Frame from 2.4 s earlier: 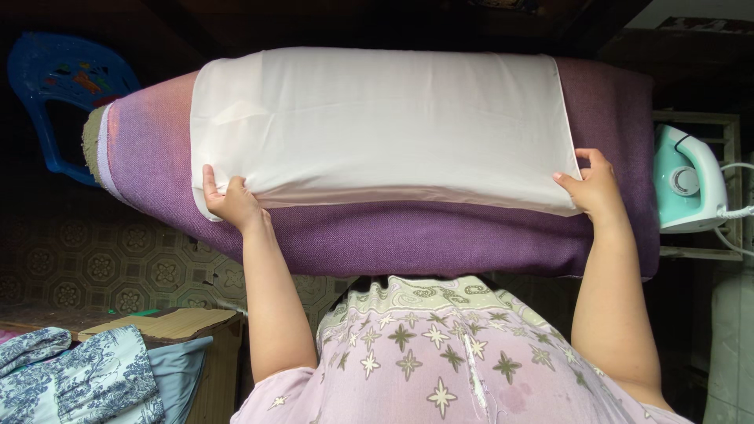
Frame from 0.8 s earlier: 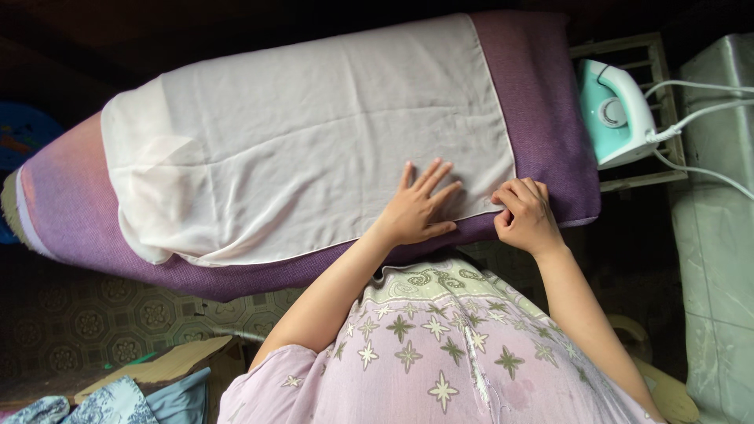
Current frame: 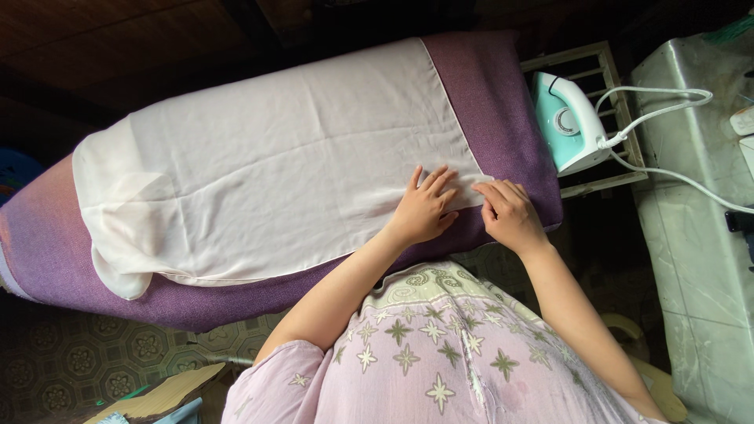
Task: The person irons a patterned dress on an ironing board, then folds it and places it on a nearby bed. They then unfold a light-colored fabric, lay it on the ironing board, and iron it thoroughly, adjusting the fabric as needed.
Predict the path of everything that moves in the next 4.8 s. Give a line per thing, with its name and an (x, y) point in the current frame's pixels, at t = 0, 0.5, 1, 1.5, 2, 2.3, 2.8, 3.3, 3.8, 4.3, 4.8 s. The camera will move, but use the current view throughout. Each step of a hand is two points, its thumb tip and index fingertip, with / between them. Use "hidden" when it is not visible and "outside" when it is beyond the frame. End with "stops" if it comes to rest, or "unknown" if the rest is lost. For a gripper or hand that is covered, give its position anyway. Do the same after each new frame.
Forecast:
teal and white iron: (568, 122) (568, 122) (568, 122) (573, 130) (571, 122) (476, 185) (444, 131) (449, 147) (453, 192) (417, 108) (425, 221)
left hand: (454, 213)/(453, 193) (462, 223)/(467, 207) (485, 194)/(488, 157) (486, 192)/(480, 144) (440, 178)/(423, 135) (409, 177)/(391, 140) (399, 190)/(373, 153) (399, 191)/(371, 154) (397, 191)/(368, 154) (397, 190)/(366, 153) (376, 197)/(355, 167)
right hand: (487, 201)/(476, 187) (497, 206)/(496, 204) (540, 147)/(549, 118) (572, 125)/(583, 90) (563, 108)/(598, 106) (468, 179)/(495, 172) (444, 114)/(469, 108) (450, 129)/(474, 122) (456, 179)/(481, 178) (418, 87)/(440, 81) (434, 208)/(450, 199)

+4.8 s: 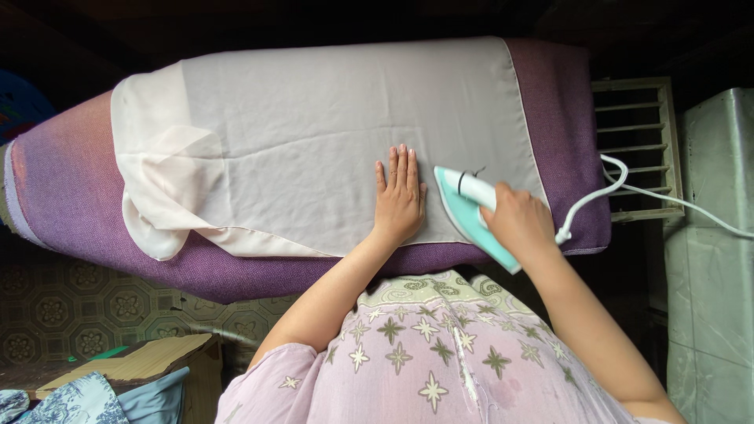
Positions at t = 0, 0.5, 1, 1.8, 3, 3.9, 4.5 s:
teal and white iron: (481, 216) (458, 140) (448, 130) (406, 202) (369, 255) (317, 128) (329, 254)
left hand: (422, 186)/(409, 152) (408, 202)/(382, 168) (398, 206)/(367, 173) (324, 189)/(301, 158) (277, 198)/(249, 169) (269, 199)/(241, 171) (228, 200)/(205, 173)
right hand: (483, 206)/(500, 200) (473, 126)/(478, 120) (460, 118)/(462, 107) (419, 199)/(422, 188) (381, 255)/(386, 249) (328, 114)/(332, 102) (341, 255)/(346, 247)

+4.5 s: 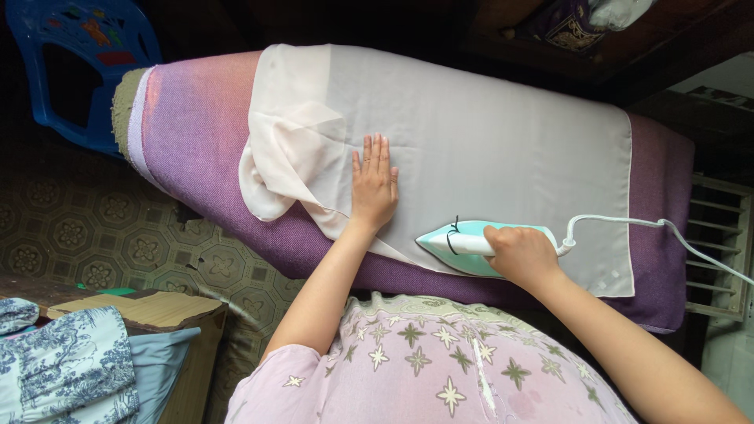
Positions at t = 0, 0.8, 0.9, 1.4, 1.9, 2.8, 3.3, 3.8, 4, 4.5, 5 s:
teal and white iron: (485, 246) (440, 122) (436, 135) (437, 201) (501, 137) (528, 193) (567, 156) (526, 273) (519, 251) (481, 158) (417, 232)
left hand: (394, 170)/(384, 140) (359, 169)/(350, 135) (358, 167)/(350, 133) (378, 146)/(370, 111) (395, 149)/(385, 114) (428, 166)/(416, 130) (436, 170)/(424, 134) (436, 172)/(421, 135) (428, 175)/(411, 137) (384, 175)/(360, 138) (337, 162)/(310, 129)
right hand: (489, 250)/(498, 244) (455, 114)/(455, 109) (452, 131)/(451, 124) (449, 199)/(450, 198) (518, 132)/(518, 129) (540, 189)/(542, 185) (583, 148)/(585, 140) (530, 281)/(534, 272) (527, 255)/(529, 251) (497, 152)/(494, 142) (426, 232)/(429, 230)

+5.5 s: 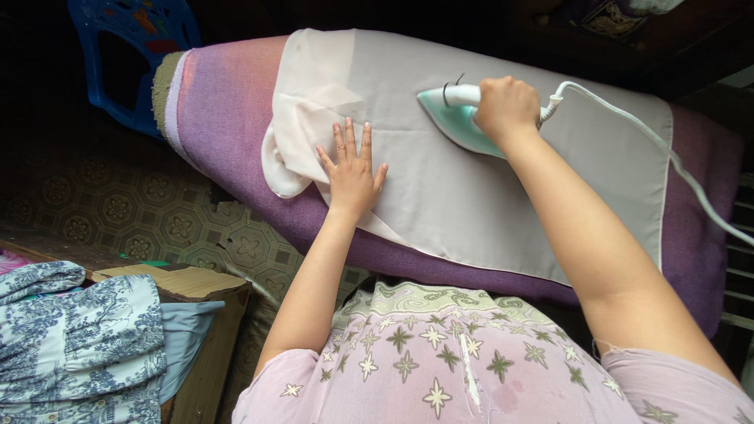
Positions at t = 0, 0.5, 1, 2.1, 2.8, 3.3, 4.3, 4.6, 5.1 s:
light-colored sheer fabric: (465, 155) (465, 155) (480, 163) (478, 160) (459, 141) (466, 150) (450, 157) stops
teal and white iron: (472, 115) (454, 206) (439, 172) (430, 121) (433, 156) (454, 127) (417, 205) (417, 151) (404, 231)
left hand: (385, 165)/(365, 124) (335, 152)/(337, 115) (326, 148)/(303, 137) (273, 116)/(275, 114) (221, 91)/(172, 71) (377, 217)/(379, 207) (345, 156)/(346, 136) (339, 152)/(330, 122) (337, 150)/(330, 121)
right hand: (494, 107)/(490, 102) (460, 208)/(462, 200) (449, 163)/(449, 165) (446, 110)/(443, 107) (448, 150)/(448, 144) (476, 121)/(476, 117) (429, 201)/(431, 204) (437, 144)/(434, 142) (412, 230)/(414, 231)

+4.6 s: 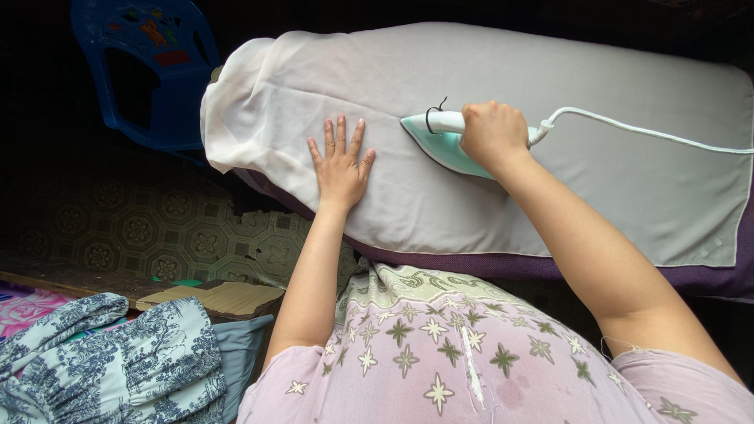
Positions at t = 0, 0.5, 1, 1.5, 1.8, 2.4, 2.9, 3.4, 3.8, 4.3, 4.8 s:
teal and white iron: (457, 141) (452, 226) (458, 101) (456, 211) (451, 227) (449, 247) (561, 192) (536, 218) (613, 168) (708, 174) outside
left hand: (374, 151)/(362, 121) (371, 149)/(361, 120) (369, 149)/(360, 120) (366, 148)/(357, 119) (369, 152)/(358, 122) (367, 154)/(356, 123) (402, 156)/(403, 116) (465, 144)/(466, 108) (522, 159)/(512, 121) (571, 162)/(564, 124) (622, 196)/(634, 154)
right hand: (478, 132)/(474, 129) (461, 225)/(464, 225) (483, 89)/(478, 84) (467, 213)/(468, 211) (463, 224)/(464, 224) (458, 251)/(460, 253) (581, 189)/(584, 181) (548, 217)/(552, 215) (643, 162)/(644, 158) (746, 174)/(748, 170) outside

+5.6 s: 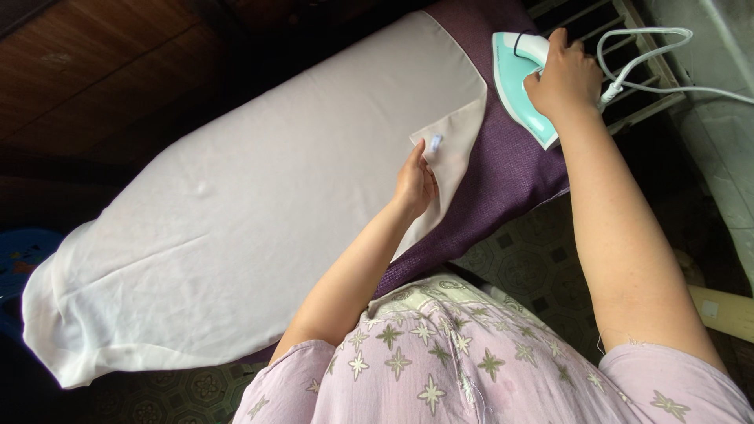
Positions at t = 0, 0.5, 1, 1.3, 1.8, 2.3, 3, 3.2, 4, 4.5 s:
light-colored sheer fabric: (271, 212) (273, 207) (284, 202) (297, 203) (280, 197) (280, 197) (255, 204) (247, 209) (149, 240) (149, 240)
teal and white iron: (528, 85) (532, 80) (537, 81) (559, 67) (432, 124) (419, 59) (286, 134) (304, 115) (300, 109) (292, 129)
left hand: (422, 142)/(442, 151) (439, 152)/(451, 146) (483, 166)/(493, 158) (544, 214)/(546, 185) (384, 169)/(383, 154) (337, 185)/(318, 163) (307, 224)/(298, 224) (302, 229)/(294, 228) (224, 221)/(203, 205) (255, 217)/(219, 193)
right hand: (537, 76)/(565, 33) (546, 67)/(570, 35) (554, 65)/(579, 33) (578, 54)/(607, 17) (432, 115)/(442, 94) (429, 39)/(440, 17) (296, 114)/(296, 104) (312, 91)/(312, 81) (302, 91)/(302, 77) (299, 103)/(300, 100)

